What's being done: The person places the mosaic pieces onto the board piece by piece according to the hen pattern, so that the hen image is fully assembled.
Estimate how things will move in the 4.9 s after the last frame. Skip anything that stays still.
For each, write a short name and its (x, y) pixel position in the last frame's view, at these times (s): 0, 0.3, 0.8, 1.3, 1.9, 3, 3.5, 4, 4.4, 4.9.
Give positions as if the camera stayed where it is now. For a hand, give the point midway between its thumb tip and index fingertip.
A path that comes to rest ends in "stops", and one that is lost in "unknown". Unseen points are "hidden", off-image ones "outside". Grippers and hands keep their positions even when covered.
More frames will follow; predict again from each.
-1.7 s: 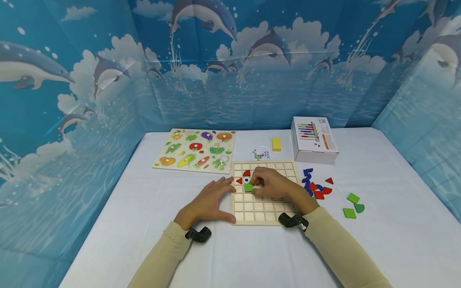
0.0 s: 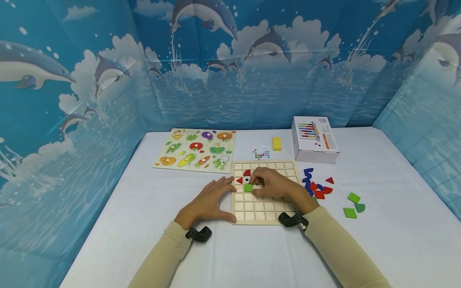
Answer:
light green square tile: (354, 198) (354, 198) (354, 198) (354, 198) (354, 198) (352, 196) (353, 194) (352, 194) (348, 192) (337, 189)
right hand: (259, 189) (258, 189) (258, 189) (264, 186) (297, 189) (359, 199) (362, 198) (362, 199) (358, 197) (345, 193)

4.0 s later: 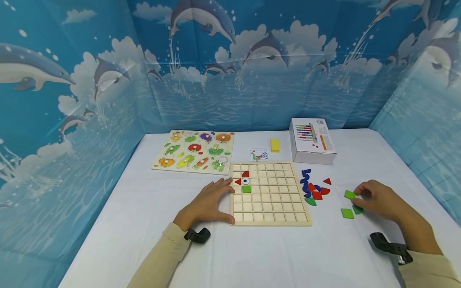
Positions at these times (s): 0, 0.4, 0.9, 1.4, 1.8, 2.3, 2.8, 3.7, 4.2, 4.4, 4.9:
light green square tile: (350, 194) (346, 193) (335, 189) (314, 185) (289, 182) (258, 190) (248, 196) stops
right hand: (360, 199) (356, 198) (343, 194) (323, 188) (298, 185) (268, 192) (257, 198) (256, 198) (256, 198) (257, 198) (260, 196)

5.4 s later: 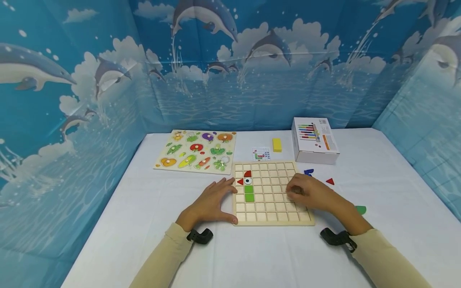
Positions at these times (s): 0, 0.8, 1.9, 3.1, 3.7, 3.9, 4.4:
dark green quarter-circle tile: (362, 210) (360, 209) (360, 206) (358, 201) (357, 200) (357, 200) (339, 195)
right hand: (294, 194) (366, 211) (371, 209) (369, 207) (369, 206) (368, 205) (349, 200)

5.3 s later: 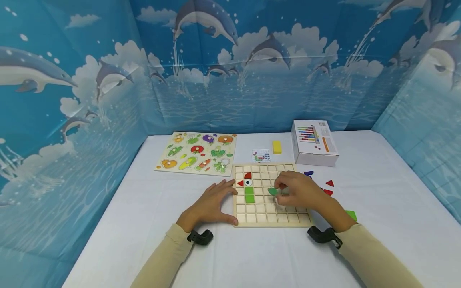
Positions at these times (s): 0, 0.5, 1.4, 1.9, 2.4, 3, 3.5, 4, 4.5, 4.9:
dark green quarter-circle tile: (273, 191) (252, 204) stops
right hand: (285, 194) (263, 205) (261, 209) (260, 210) (262, 209) (315, 206) (359, 219) (361, 219) (361, 221) (357, 217)

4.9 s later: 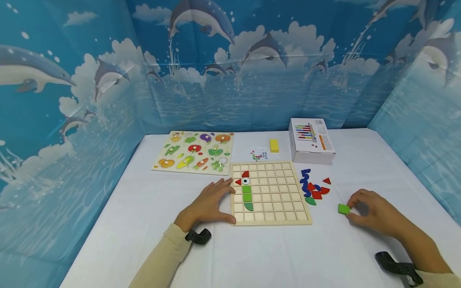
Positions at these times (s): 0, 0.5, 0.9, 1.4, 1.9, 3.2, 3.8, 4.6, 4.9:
light green square tile: (344, 209) (326, 201) (300, 193) (270, 197) (258, 205) stops
right hand: (353, 214) (335, 205) (310, 197) (280, 200) (268, 207) (268, 207) (267, 207) (294, 195) (321, 202)

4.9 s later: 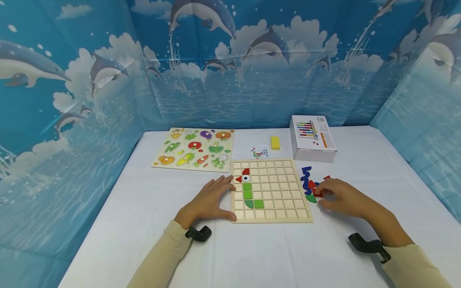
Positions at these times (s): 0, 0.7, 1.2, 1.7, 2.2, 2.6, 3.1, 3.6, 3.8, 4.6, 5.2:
dark green quarter-circle tile: (311, 198) (312, 201) (313, 201) (315, 201) (315, 202) (315, 202) (315, 203) (315, 204) (315, 203) (292, 194) (269, 198)
right hand: (323, 201) (322, 204) (321, 203) (321, 202) (319, 204) (319, 204) (318, 205) (319, 207) (319, 206) (296, 196) (274, 201)

